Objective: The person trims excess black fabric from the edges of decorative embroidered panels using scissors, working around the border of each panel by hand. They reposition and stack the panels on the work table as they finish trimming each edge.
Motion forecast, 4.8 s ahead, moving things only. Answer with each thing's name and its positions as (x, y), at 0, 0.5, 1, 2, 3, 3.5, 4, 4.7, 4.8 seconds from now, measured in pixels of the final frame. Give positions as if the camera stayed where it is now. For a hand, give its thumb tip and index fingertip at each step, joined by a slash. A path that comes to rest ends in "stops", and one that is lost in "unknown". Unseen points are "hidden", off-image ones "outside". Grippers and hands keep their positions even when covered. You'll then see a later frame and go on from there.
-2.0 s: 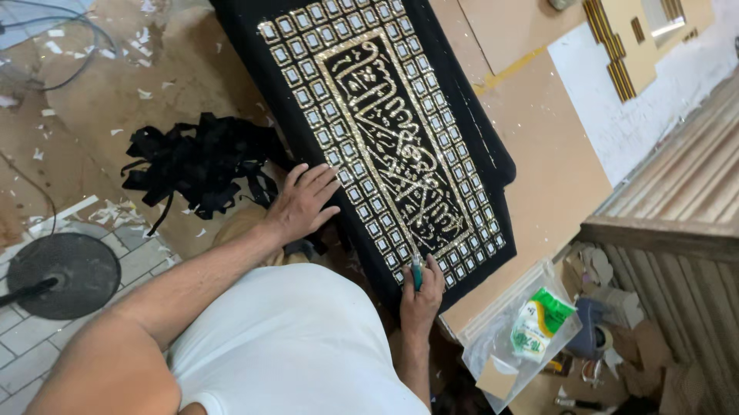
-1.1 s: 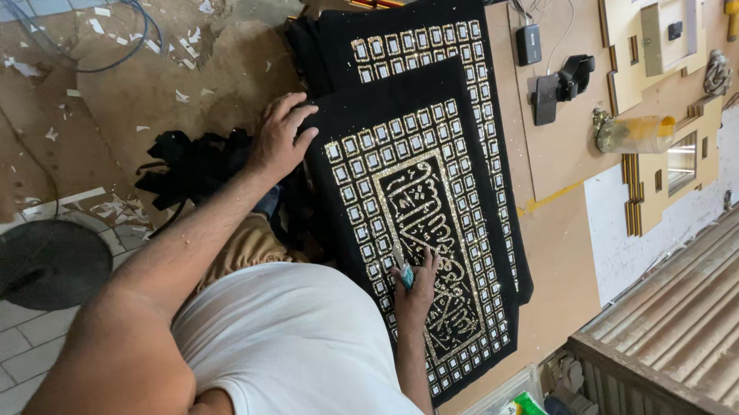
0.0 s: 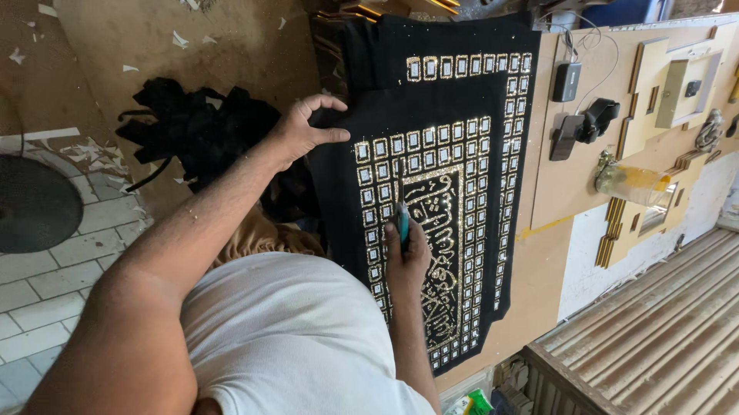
teal utility knife: (403, 213) (359, 146) (341, 147) (339, 174) (345, 245) (352, 316) outside outside outside
black panel with gold calligraphy: (430, 256) (425, 258) (420, 249) (420, 249) (420, 249) (420, 249) (420, 249) (417, 298) (455, 309)
long black fabric strip: hidden hidden (327, 172) (311, 169) (299, 181) (265, 268) (236, 341) (263, 322) (263, 322)
left hand: (347, 138)/(342, 116) (337, 129)/(335, 125) (326, 121)/(322, 122) (294, 107)/(291, 109) (251, 91)/(251, 95) unknown
right hand: (388, 227)/(395, 222) (359, 174)/(371, 139) (345, 176)/(341, 143) (343, 209)/(342, 175) (352, 272)/(346, 242) (354, 343)/(353, 319) outside outside outside

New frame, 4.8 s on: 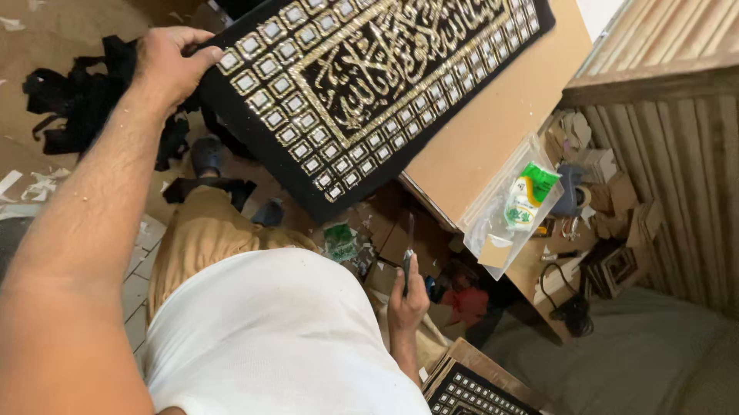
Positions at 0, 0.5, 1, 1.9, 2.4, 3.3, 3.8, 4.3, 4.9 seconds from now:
teal utility knife: (408, 259) (258, 105) (201, 63) (340, 262) (380, 281) (313, 225) (355, 231) (396, 238) (353, 92)
black panel with gold calligraphy: (416, 52) (409, 58) (412, 81) (412, 81) (412, 81) (412, 81) (415, 63) (389, 60) (346, 68)
short black fabric strip: hidden hidden (212, 102) (207, 156) hidden hidden hidden hidden hidden
left hand: (228, 52)/(220, 32) (186, 35)/(194, 44) (175, 34)/(176, 42) (103, 68)/(100, 85) (314, 214)/(311, 210) (307, 225)/(304, 226) (303, 214)/(284, 188) (252, 187)/(254, 181) outside
right hand: (400, 272)/(413, 255) (269, 136)/(258, 101) (231, 105)/(199, 58) (347, 288)/(342, 257) (374, 290)/(384, 270) (329, 249)/(314, 225) (374, 304)/(383, 287) (387, 246)/(397, 240) (342, 99)/(360, 90)

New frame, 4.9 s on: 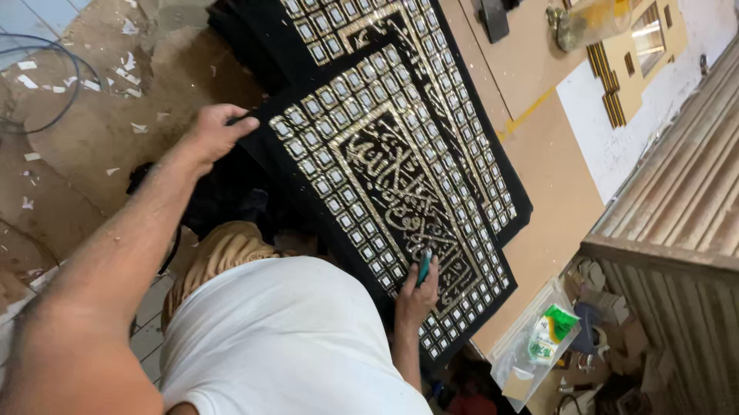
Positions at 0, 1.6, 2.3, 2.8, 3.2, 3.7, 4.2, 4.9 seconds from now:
teal utility knife: (426, 262) (289, 135) (328, 194) (420, 357) outside outside (450, 367) (341, 241)
black panel with gold calligraphy: (406, 213) (434, 221) (434, 221) (434, 221) (434, 221) (431, 245) (475, 221) (466, 218)
left hand: (262, 120)/(260, 116) (267, 107)/(264, 111) (233, 130)/(231, 132) unknown
right hand: (417, 267)/(430, 260) (308, 165)/(294, 137) (348, 226)/(330, 196) (432, 384)/(423, 360) outside outside (442, 380)/(455, 366) (354, 269)/(345, 243)

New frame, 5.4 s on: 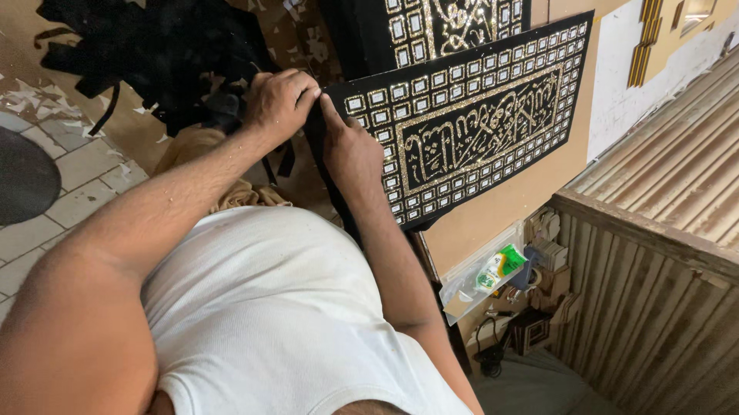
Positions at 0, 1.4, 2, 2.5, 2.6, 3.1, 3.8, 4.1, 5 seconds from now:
teal utility knife: (323, 95) (390, 295) (367, 272) (397, 299) (398, 288) (392, 265) outside outside outside
black panel with gold calligraphy: (483, 129) (483, 129) (483, 129) (483, 129) (483, 129) (501, 184) (521, 362) outside outside
short black fabric strip: (323, 156) (354, 253) hidden hidden hidden hidden hidden hidden hidden
left hand: (318, 86)/(313, 89) (357, 246)/(353, 242) (346, 250)/(342, 248) (317, 199)/(302, 166) (316, 173)/(308, 143) (337, 126)/(354, 96) (383, 259)/(405, 246) (423, 370)/(443, 366) (380, 375)/(400, 382)
right hand: (331, 128)/(325, 94) (383, 306)/(397, 293) (376, 296)/(370, 276) (376, 302)/(377, 304) (374, 293)/(377, 290) (371, 258)/(375, 262) outside outside outside

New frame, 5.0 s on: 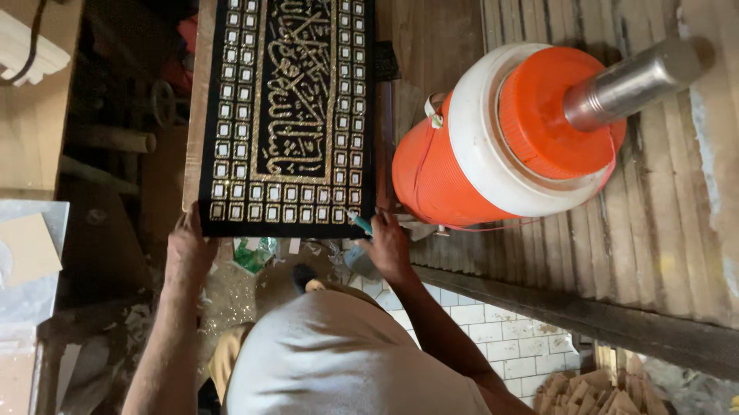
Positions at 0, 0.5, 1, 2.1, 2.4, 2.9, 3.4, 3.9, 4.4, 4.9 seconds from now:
teal utility knife: (360, 221) (364, 207) (331, 233) outside outside outside outside outside outside outside
black panel with gold calligraphy: (298, 75) (299, 62) (273, 100) hidden hidden hidden hidden hidden hidden hidden
left hand: (223, 230)/(199, 198) (230, 209)/(211, 200) (168, 332)/(122, 322) outside outside outside outside outside outside outside
right hand: (358, 241)/(374, 217) (365, 223)/(378, 206) (316, 248)/(338, 233) outside outside outside outside outside outside outside

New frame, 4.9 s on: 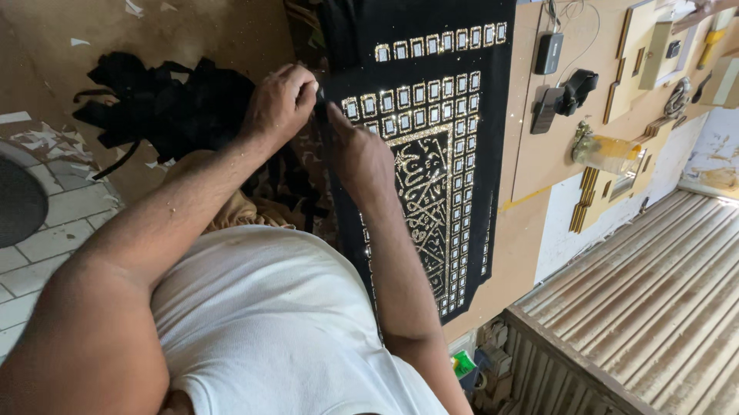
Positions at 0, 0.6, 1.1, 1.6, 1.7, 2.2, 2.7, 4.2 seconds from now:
teal utility knife: (327, 104) (347, 203) (366, 324) (383, 405) (379, 407) outside (386, 368) (338, 365)
black panel with gold calligraphy: (421, 219) (421, 219) (421, 219) (421, 219) (421, 219) (409, 235) (442, 253) (446, 270)
long black fabric strip: (327, 144) (305, 167) (287, 252) (273, 318) hidden hidden hidden hidden
left hand: (311, 82)/(307, 82) (249, 88)/(248, 92) unknown
right hand: (331, 141)/(331, 113) (354, 231)/(350, 202) (372, 349)/(369, 328) outside/(387, 405) outside/(384, 406) outside (378, 373)/(394, 366) (341, 387)/(341, 364)

